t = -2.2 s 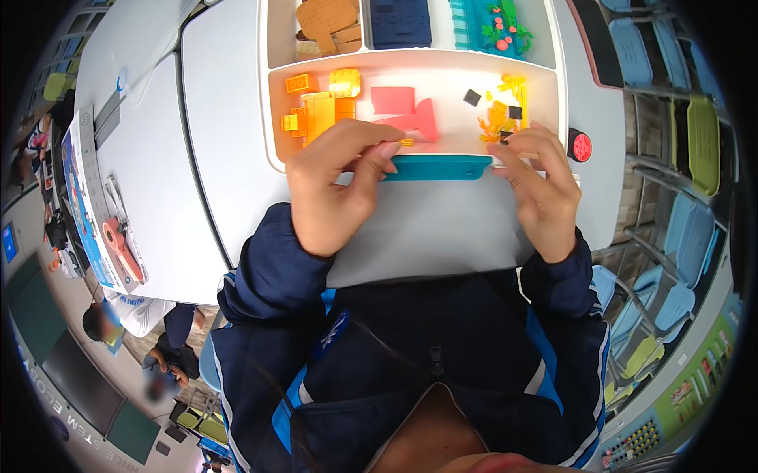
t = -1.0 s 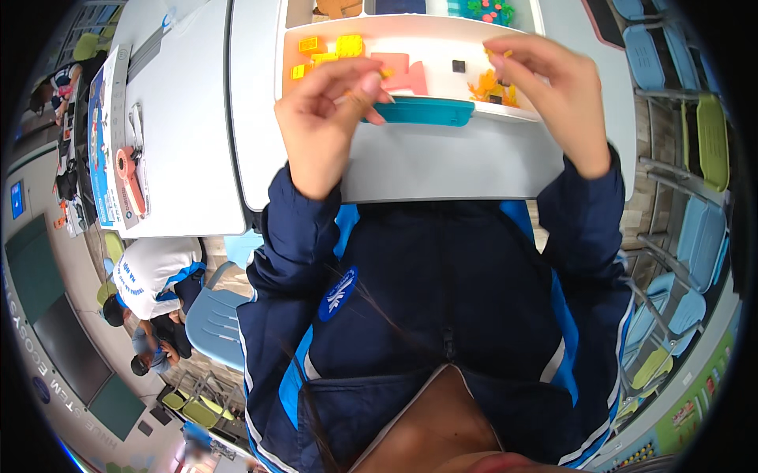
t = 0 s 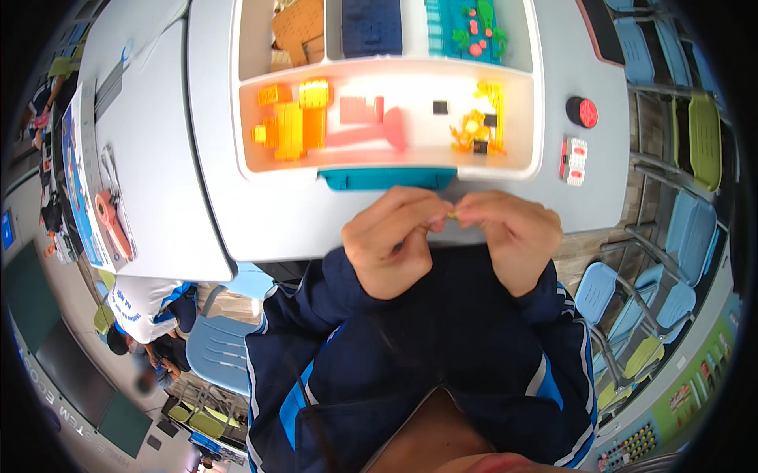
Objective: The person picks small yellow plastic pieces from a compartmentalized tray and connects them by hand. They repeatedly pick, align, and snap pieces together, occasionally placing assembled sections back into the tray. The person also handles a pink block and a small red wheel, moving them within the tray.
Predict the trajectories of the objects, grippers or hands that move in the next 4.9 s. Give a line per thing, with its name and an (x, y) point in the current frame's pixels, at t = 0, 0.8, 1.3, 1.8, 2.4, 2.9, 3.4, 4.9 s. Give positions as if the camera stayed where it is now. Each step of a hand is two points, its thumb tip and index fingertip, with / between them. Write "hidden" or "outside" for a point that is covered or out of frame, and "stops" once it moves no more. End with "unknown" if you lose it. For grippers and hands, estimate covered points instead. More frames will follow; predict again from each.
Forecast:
translucent yellow brick assembly: (451, 214) (361, 172) (365, 186) (388, 197) (431, 285) (437, 283) (414, 214) (437, 292)
narrow yellow tile: hidden hidden hidden hidden (456, 279) (453, 279) (430, 207) (459, 287)
left hand: (416, 214)/(444, 204) (357, 180)/(359, 156) (370, 190)/(367, 172) (393, 213)/(388, 185) (425, 296)/(430, 270) (430, 285)/(438, 276) (410, 227)/(412, 205) (430, 301)/(432, 281)
right hand: (483, 211)/(468, 206) (517, 112)/(508, 98) (507, 98)/(511, 92) (504, 91)/(510, 85) (476, 279)/(465, 262) (469, 278)/(461, 267) (527, 117)/(525, 102) (497, 285)/(510, 286)

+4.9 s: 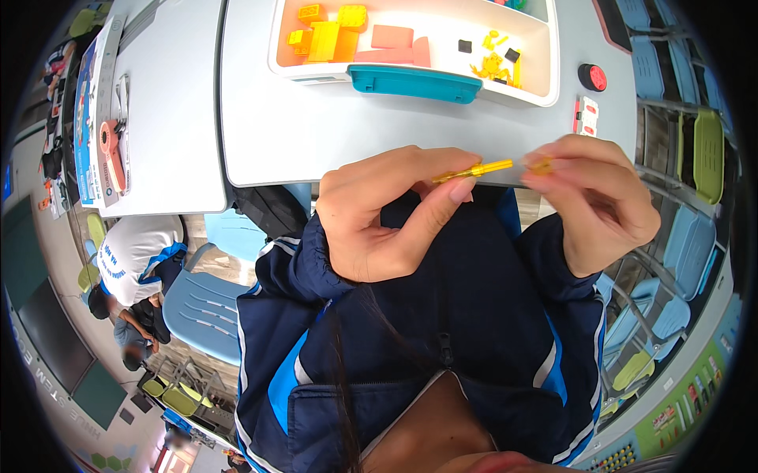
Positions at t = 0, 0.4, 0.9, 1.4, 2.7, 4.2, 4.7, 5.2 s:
translucent yellow brick assembly: (470, 173) (480, 177) (486, 177) (465, 181) (492, 168) (480, 167) (464, 143) (474, 131)
narrow yellow tile: (495, 167) (504, 173) (505, 174) (496, 189) hidden (455, 192) (450, 177) (444, 159)
small translucent yellow piece: (541, 167) (541, 170) (528, 172) (538, 188) (497, 164) (487, 163) (468, 142) (480, 124)
left hand: (461, 186)/(465, 158) (466, 193)/(471, 164) (469, 195)/(479, 167) (470, 189)/(473, 163) (486, 181)/(491, 193) (469, 175)/(478, 181) (459, 149)/(473, 146) (470, 136)/(480, 149)
right hand: (532, 176)/(552, 156) (549, 176)/(540, 149) (530, 178)/(525, 154) (537, 193)/(551, 177) (500, 162)/(503, 152) (541, 84)/(535, 67) (510, 58)/(513, 54) (509, 116)/(498, 97)

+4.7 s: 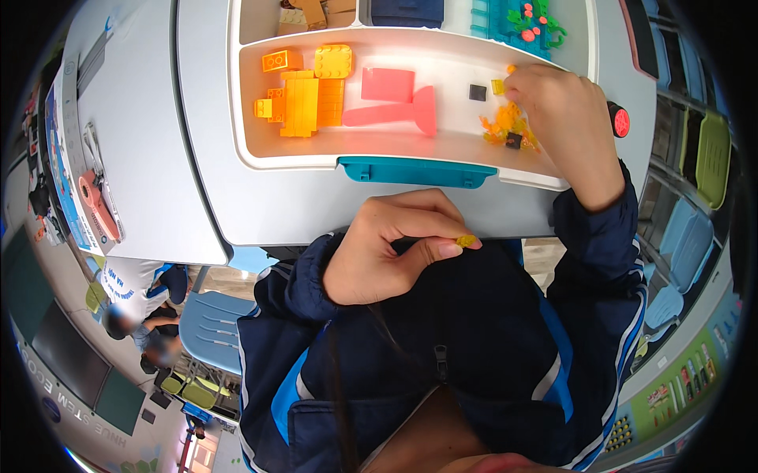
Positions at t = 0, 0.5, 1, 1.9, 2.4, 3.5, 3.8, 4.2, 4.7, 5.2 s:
translucent yellow brick assembly: (465, 241) (477, 240) (479, 275) (480, 285) (480, 287) (474, 249) (448, 237) (405, 207) (382, 212) (431, 227)
narrow yellow tile: (448, 278) (443, 274) (448, 302) (454, 301) (458, 301) hidden hidden (386, 238) (373, 240) hidden
small translucent yellow piece: (469, 240) (484, 232) (484, 269) hidden hidden hidden hidden hidden hidden hidden
left hand: (460, 249)/(474, 246) (472, 252)/(481, 258) (477, 281)/(479, 292) (472, 295)/(492, 279) (471, 288)/(492, 271) (466, 251)/(488, 238) (434, 241)/(470, 225) (391, 210)/(427, 180) (370, 201)/(407, 169) (472, 245)/(480, 221)
right hand: (525, 97)/(530, 95) (518, 217)/(510, 205) (501, 253)/(496, 259) (495, 277)/(498, 266) (501, 278)/(504, 268) (566, 213)/(568, 184) (559, 138)/(539, 111) (522, 128)/(520, 106) (518, 134)/(514, 119) (528, 219)/(532, 201)

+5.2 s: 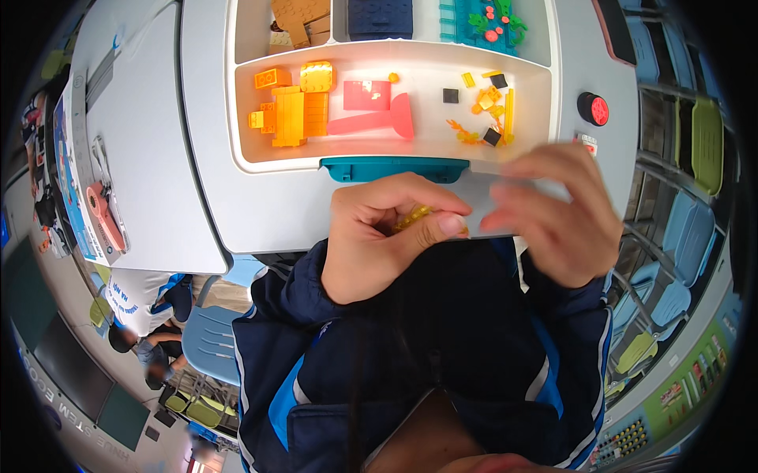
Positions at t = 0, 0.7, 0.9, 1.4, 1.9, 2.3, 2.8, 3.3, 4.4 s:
translucent yellow brick assembly: (413, 218) (363, 201) (376, 211) (391, 230) (384, 237) (354, 220) (314, 199) hidden hidden
short yellow tile: hidden hidden (455, 201) (446, 223) (442, 222) (415, 200) (380, 172) (423, 126) hidden
left hand: (454, 232)/(460, 209) (372, 200)/(394, 189) (396, 208)/(407, 188) (425, 231)/(429, 213) (434, 220)/(431, 211) (415, 198)/(424, 201) (363, 181)/(353, 165) (403, 130)/(410, 117) (449, 101)/(455, 85)
right hand: (507, 205)/(506, 183) (500, 134)/(500, 121) (489, 201)/(468, 189) (467, 223)/(481, 185) (467, 222)/(473, 201) (448, 206)/(454, 185) (437, 105)/(416, 83) (485, 82)/(477, 71) (525, 94)/(520, 83)

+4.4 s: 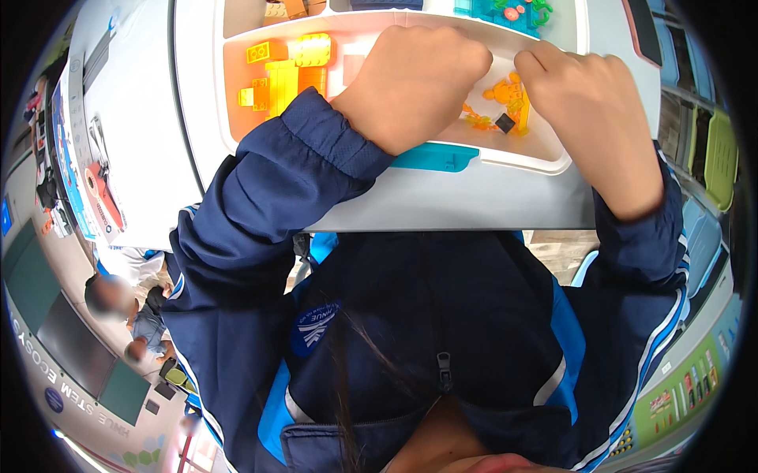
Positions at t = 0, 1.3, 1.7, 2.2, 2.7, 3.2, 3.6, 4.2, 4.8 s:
translucent yellow brick assembly: hidden (428, 271) (420, 265) (395, 225) (254, 170) (253, 187) (250, 184) (239, 189) (343, 159)
small black and pink block: hidden (469, 294) (471, 279) (458, 243) (361, 46) (360, 40) stops
small black and pink block: hidden (490, 267) (488, 260) (473, 241) (420, 119) (375, 43) stops
small black block: (505, 123) (505, 123) (505, 123) (505, 123) (508, 124) (511, 126) (513, 127) (398, 48) (398, 48)
left hand: (465, 83)/(473, 66) (461, 284)/(464, 262) (462, 269)/(461, 252) (441, 217)/(431, 193) (266, 158)/(266, 152) (270, 175)/(270, 167) (262, 174)/(263, 168) (245, 185)/(255, 172) (354, 153)/(379, 70)
right hand: (549, 84)/(545, 72) (497, 284)/(510, 276) (492, 272)/(501, 272) (479, 232)/(478, 221) (409, 68)/(389, 46) (454, 64)/(428, 40) (524, 130)/(524, 113) (474, 99)/(465, 75) (539, 76)/(526, 61)

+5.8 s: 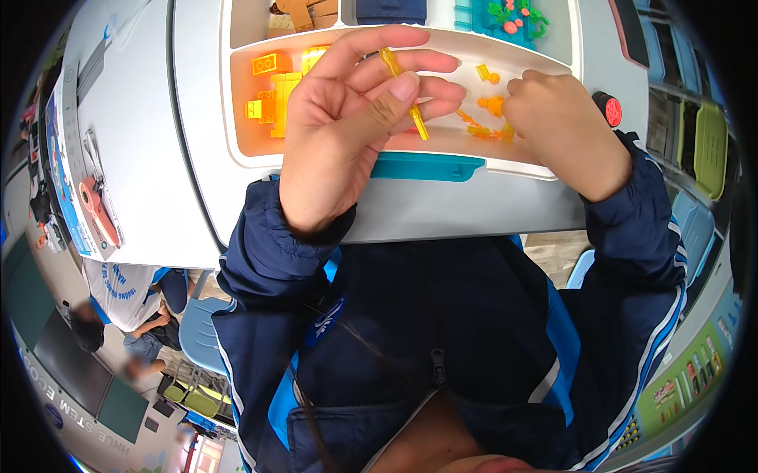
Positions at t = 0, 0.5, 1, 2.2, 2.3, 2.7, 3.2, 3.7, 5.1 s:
translucent yellow brick assembly: (404, 92) (403, 142) (436, 219) (379, 216) (366, 215) (382, 187) (421, 178) (447, 205) hidden
narrow yellow tile: (419, 123) (406, 181) (441, 255) hidden hidden hidden hidden hidden hidden
small translucent yellow piece: hidden (525, 124) (537, 223) (401, 228) (388, 224) (423, 209) (458, 190) hidden hidden
narrow yellow tile: hidden (506, 87) (506, 87) hidden hidden (588, 150) (477, 204) (486, 222) hidden
left hand: (405, 76)/(420, 31) (407, 117)/(426, 51) (434, 213)/(440, 154) (389, 227)/(393, 180) (375, 222)/(382, 184) (407, 206)/(384, 166) (443, 181)/(420, 164) (484, 209)/(449, 204) (450, 70)/(444, 59)
right hand: (519, 116)/(516, 111) (535, 135)/(530, 121) (530, 234)/(535, 208) (514, 88)/(513, 78) (514, 87)/(515, 81) (573, 165)/(579, 154) (478, 227)/(490, 204) (485, 237)/(497, 222) (515, 107)/(519, 98)

